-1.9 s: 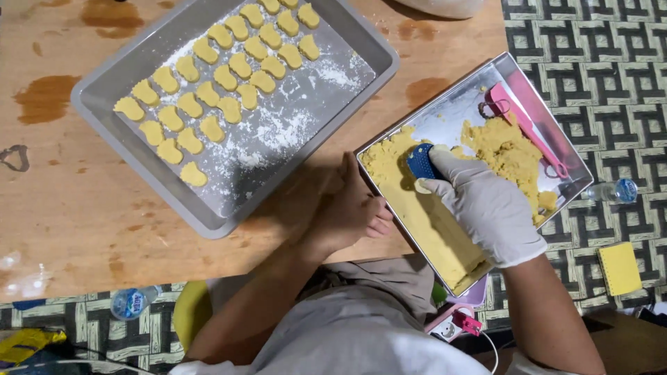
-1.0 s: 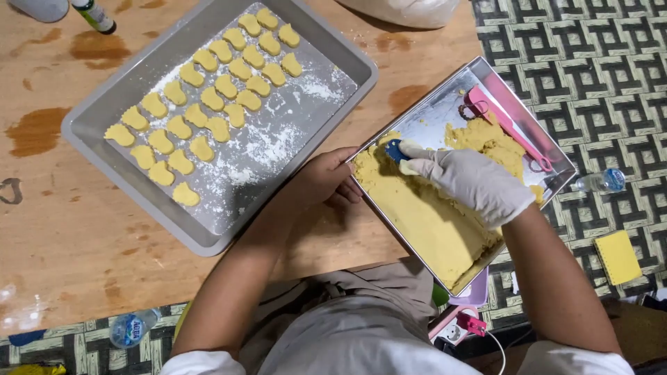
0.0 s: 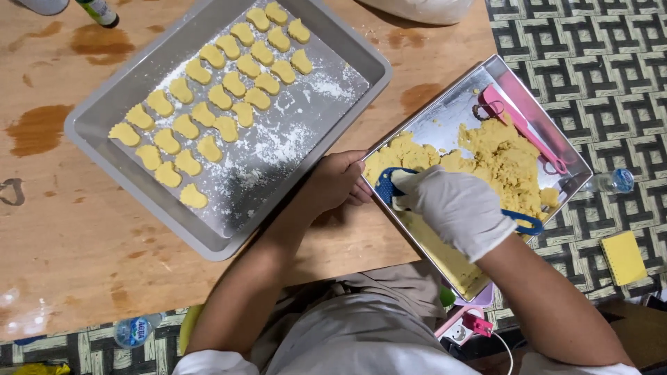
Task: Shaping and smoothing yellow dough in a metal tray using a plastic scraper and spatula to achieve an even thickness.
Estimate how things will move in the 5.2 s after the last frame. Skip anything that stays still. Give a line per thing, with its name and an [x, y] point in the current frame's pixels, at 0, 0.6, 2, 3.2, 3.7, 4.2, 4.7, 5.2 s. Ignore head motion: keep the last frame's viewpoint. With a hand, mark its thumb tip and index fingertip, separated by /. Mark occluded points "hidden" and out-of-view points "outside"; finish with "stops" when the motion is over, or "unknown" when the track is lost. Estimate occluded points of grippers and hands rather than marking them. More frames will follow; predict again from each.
blue plastic rice paddle: [436, 198] [441, 174] [452, 180] [480, 159] stops
pink spatula: [523, 126] [523, 126] [523, 126] [534, 136] [547, 140] [449, 193] [474, 185] [455, 205]
yellow dough mass: [461, 196] [459, 194] [452, 211] stops
right hand: [416, 191]/[420, 194] [405, 167]/[408, 158] [434, 174]/[432, 164] [544, 162]/[532, 139] [532, 174]/[539, 139] [435, 186]/[445, 195] [435, 192]/[442, 213] [444, 194]/[452, 205]

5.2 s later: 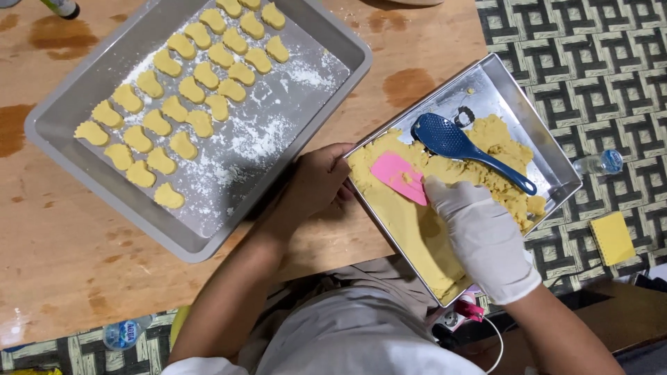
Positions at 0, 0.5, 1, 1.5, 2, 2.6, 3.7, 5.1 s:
pink spatula: [432, 200] [415, 185] [454, 178] [469, 188] [439, 187] [447, 167] [408, 135] [422, 137]
square metal tray: [463, 177] [460, 179] [460, 180] [459, 176] [460, 174] [458, 174] [452, 165] [454, 168]
left hand: [345, 162]/[359, 150] [338, 166]/[362, 150] [337, 170]/[362, 151] [341, 167]/[365, 153] [340, 165]/[364, 151] [336, 163]/[357, 148] [336, 173]/[352, 155] [338, 160]/[353, 151]
right hand: [427, 186]/[437, 196] [401, 175]/[402, 191] [452, 201]/[436, 170] [465, 198]/[461, 167] [469, 197]/[430, 170] [408, 193]/[413, 162] [371, 164]/[374, 144] [380, 156]/[394, 141]

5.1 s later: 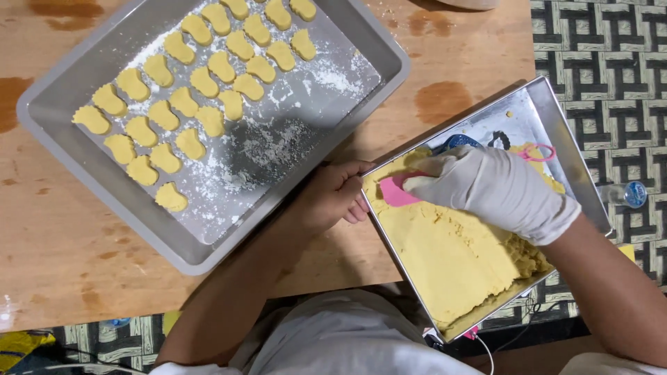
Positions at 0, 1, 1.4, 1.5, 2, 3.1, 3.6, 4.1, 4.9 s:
pink spatula: [459, 173] [442, 162] [448, 161] [445, 160] [456, 164] [467, 173] [522, 185] [477, 211] [489, 229]
yellow dough mass: [461, 232] [458, 225] [458, 220] [458, 219] [459, 223] [462, 224] [459, 227] [464, 229] [467, 230]
right hand: [407, 184]/[423, 164] [398, 185]/[381, 166] [385, 174]/[384, 168] [381, 168]/[383, 169] [415, 166]/[384, 160] [406, 191]/[392, 172] [445, 182]/[466, 173] [433, 210]/[417, 197] [468, 226]/[465, 197]

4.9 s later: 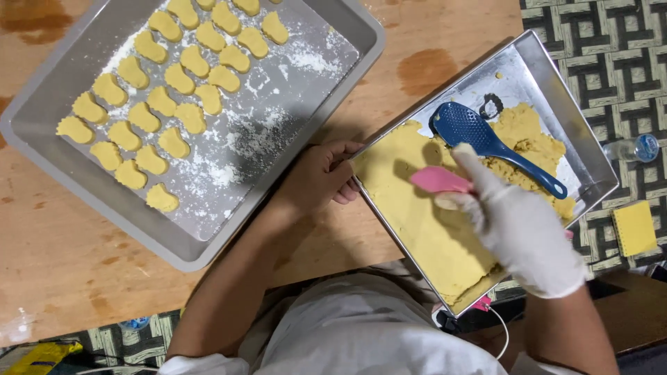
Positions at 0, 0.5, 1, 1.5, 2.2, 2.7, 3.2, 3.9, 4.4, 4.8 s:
pink spatula: [479, 195] [431, 198] [436, 223] [454, 252] [461, 237] [542, 287] [508, 225] [480, 238] [450, 171] [454, 140]
square metal tray: [484, 171] [477, 166] [486, 170] [500, 175] [502, 177] [491, 172] [479, 178] stops
yellow dough mass: [457, 198] [456, 190] [471, 190] [483, 195] [484, 195] [465, 192] [447, 197] [447, 195] [448, 196] [452, 202]
left hand: [349, 164]/[366, 151] [352, 162]/[367, 153] [360, 190]/[372, 176] [369, 193]/[377, 185] [367, 194]/[377, 182] [353, 169]/[355, 171] [355, 143]/[370, 133] [363, 138]/[379, 128] [356, 129]/[380, 130] [353, 137]/[376, 133]
right hand: [458, 194]/[453, 165] [417, 197]/[399, 169] [391, 179]/[405, 204] [397, 209]/[408, 228] [411, 207]/[429, 225] [471, 283]/[474, 240] [487, 218]/[500, 231] [447, 251]/[459, 250] [393, 185]/[400, 183] [405, 136]/[406, 156]

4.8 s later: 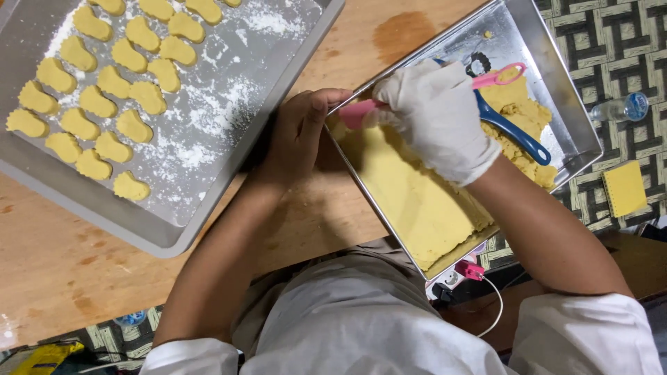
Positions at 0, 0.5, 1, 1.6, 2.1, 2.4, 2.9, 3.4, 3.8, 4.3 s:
pink spatula: [431, 94] [501, 199] [463, 116] [494, 103] [450, 135] [486, 147] [511, 166] [487, 171] [502, 169] [426, 160]
left hand: [323, 99]/[351, 95] [319, 91]/[351, 77] [328, 94]/[349, 72] [330, 101]/[348, 76] [328, 119]/[349, 76] [328, 120]/[351, 75] [329, 114]/[347, 84] stops
right hand: [381, 95]/[384, 116] [449, 214]/[473, 218] [409, 104]/[415, 129] [439, 97]/[433, 82] [387, 105]/[408, 144] [433, 137]/[450, 139] [460, 165]/[468, 152] [425, 132]/[432, 146] [487, 179]/[468, 118] [384, 147]/[394, 150]

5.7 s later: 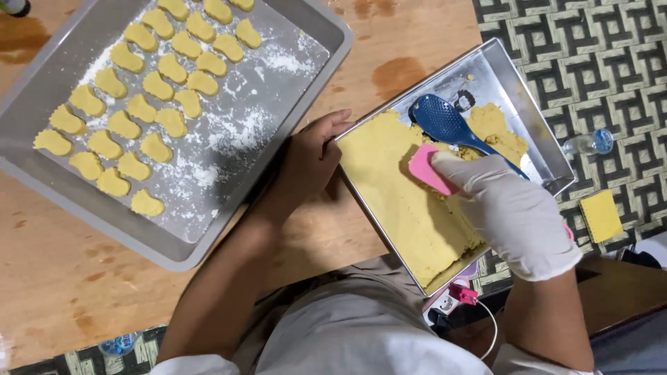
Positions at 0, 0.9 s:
pink spatula: [474, 193] [550, 128]
left hand: [331, 148]/[348, 116] [419, 231]/[422, 212]
right hand: [445, 194]/[431, 181] [545, 113]/[535, 102]

